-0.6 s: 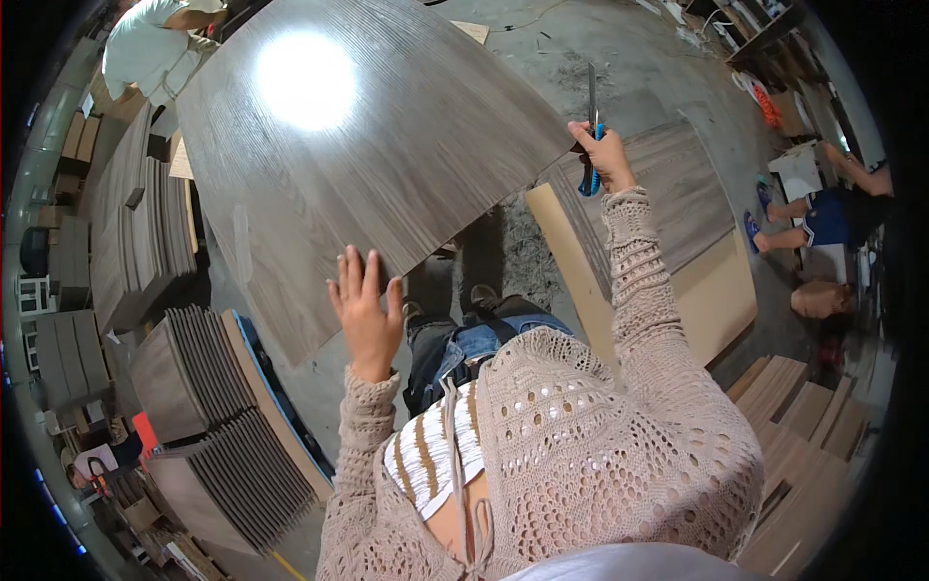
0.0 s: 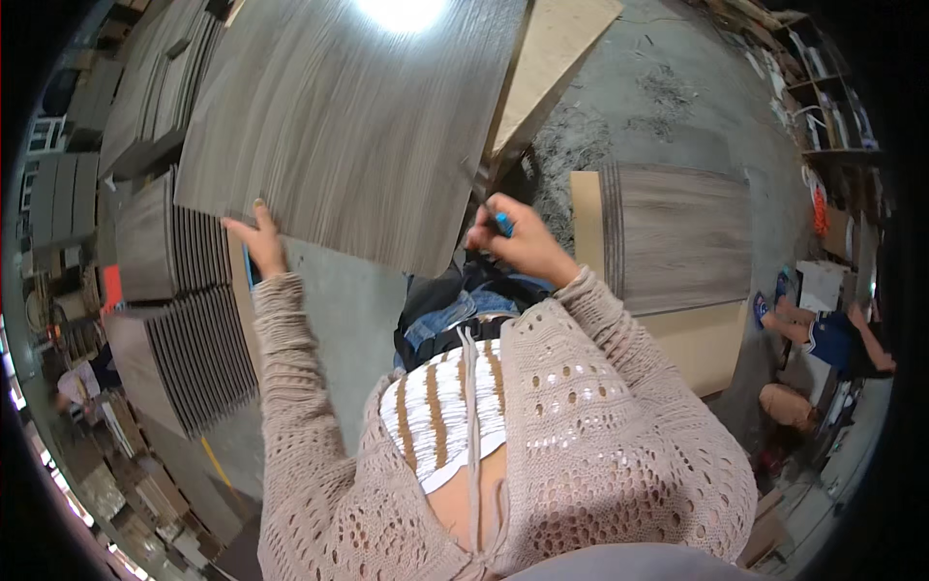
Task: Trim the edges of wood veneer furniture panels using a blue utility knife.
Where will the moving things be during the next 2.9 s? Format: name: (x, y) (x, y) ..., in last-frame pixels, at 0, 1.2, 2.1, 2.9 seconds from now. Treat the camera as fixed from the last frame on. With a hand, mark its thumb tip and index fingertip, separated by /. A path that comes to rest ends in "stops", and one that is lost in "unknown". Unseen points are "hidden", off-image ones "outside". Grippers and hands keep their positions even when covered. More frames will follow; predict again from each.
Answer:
large gray wood veneer panel: (356, 109) (329, 106) (362, 40) (336, 49)
blue utility knife: (498, 216) (567, 124) (636, 68) (640, 81)
left hand: (260, 203)/(232, 212) (322, 269)/(317, 261) (169, 196)/(184, 199) (173, 179)/(174, 196)
right hand: (472, 237)/(485, 227) (536, 113)/(547, 120) (610, 47)/(615, 58) (625, 52)/(624, 64)

